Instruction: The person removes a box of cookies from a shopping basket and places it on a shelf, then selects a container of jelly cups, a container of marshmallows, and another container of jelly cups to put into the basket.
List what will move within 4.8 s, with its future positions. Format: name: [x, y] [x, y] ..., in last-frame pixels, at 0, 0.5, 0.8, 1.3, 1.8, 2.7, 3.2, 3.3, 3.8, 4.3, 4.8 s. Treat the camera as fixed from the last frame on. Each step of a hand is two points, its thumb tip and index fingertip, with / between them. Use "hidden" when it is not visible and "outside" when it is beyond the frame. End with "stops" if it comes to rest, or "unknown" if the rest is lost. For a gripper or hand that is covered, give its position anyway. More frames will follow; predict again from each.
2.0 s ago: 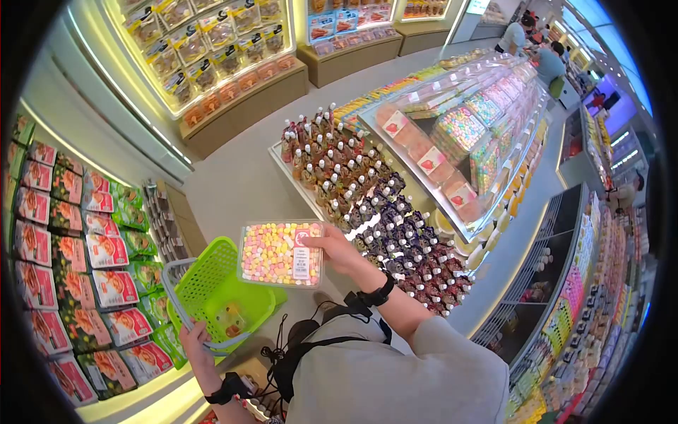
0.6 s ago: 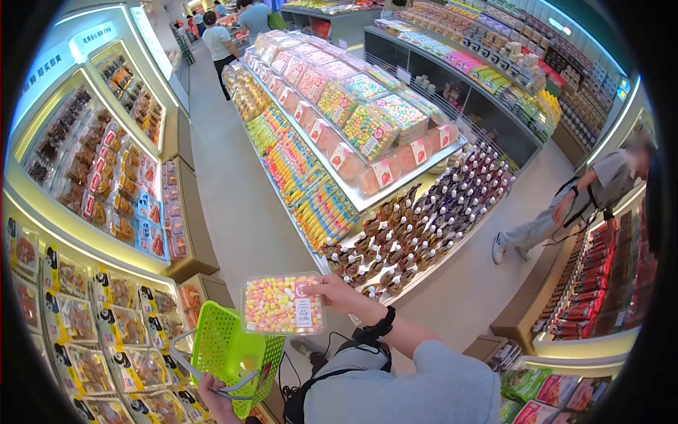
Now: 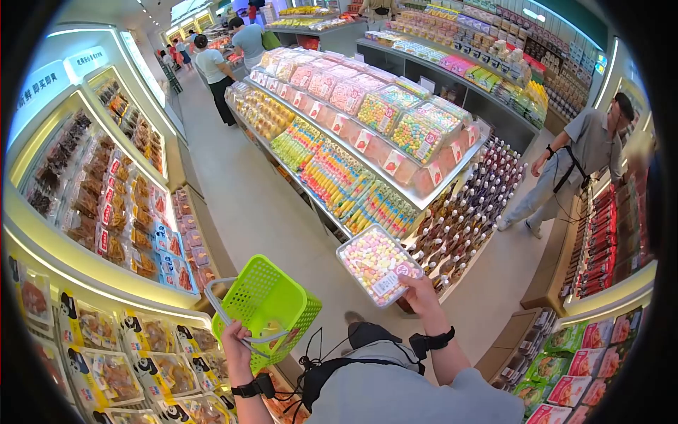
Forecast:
green shopping basket: [267, 310] [225, 246] [202, 208] [183, 162] [186, 135] [205, 103] [205, 106] [204, 106] [202, 96] [197, 93] [192, 92]
clear box of pastel marshmallows: [379, 265] [316, 189] [286, 147] [251, 127] [237, 106] [266, 64] stops
clear container of fruit jelly cups: [272, 330] hidden hidden hidden hidden hidden hidden hidden [199, 101] [199, 120] [196, 122]
left hand: [237, 322]/[235, 319] [193, 249]/[192, 252] [175, 210]/[174, 215] [168, 163]/[167, 165] [171, 133]/[169, 135] [194, 103]/[192, 105] [197, 103]/[195, 104] [196, 103]/[195, 104] [193, 98]/[191, 99] [189, 97]/[187, 96] [186, 97]/[185, 97]
right hand: [402, 277]/[403, 264] [328, 186]/[331, 179] [290, 131]/[293, 131] [251, 111]/[252, 113] [237, 94]/[240, 96] [263, 59]/[267, 55] [264, 57]/[265, 53] [265, 56]/[265, 53] [216, 86]/[216, 85] [201, 121]/[205, 113] [195, 123]/[201, 118]

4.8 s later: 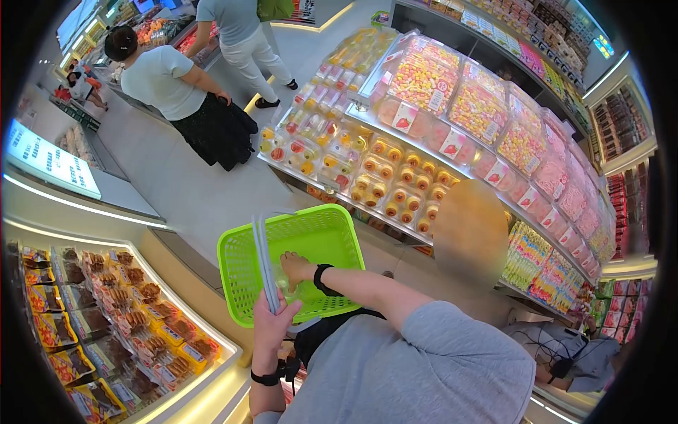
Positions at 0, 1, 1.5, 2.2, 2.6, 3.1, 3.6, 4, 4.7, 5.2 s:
green shopping basket: [291, 265] [230, 223] [235, 205] [245, 194] [244, 193] [235, 201] [247, 228] [292, 254] [380, 273] [388, 269]
clear container of fruit jelly cups: [284, 280] [324, 166] [349, 146] [348, 139] stops
left hand: [300, 303]/[284, 300] [211, 231]/[205, 232] [210, 211]/[205, 215] [221, 199]/[217, 202] [222, 198]/[216, 203] [216, 209]/[210, 213] [235, 244]/[227, 244] [302, 283]/[298, 267] [225, 310]/[224, 309] [253, 322]/[251, 321]
right hand: [295, 290]/[284, 259] [340, 150]/[341, 150] [361, 134]/[362, 138] [355, 130]/[359, 134] [360, 137]/[373, 140] [368, 151]/[375, 148] [314, 207]/[317, 203] [291, 244]/[287, 246] [372, 275]/[375, 274] [396, 277]/[398, 276]

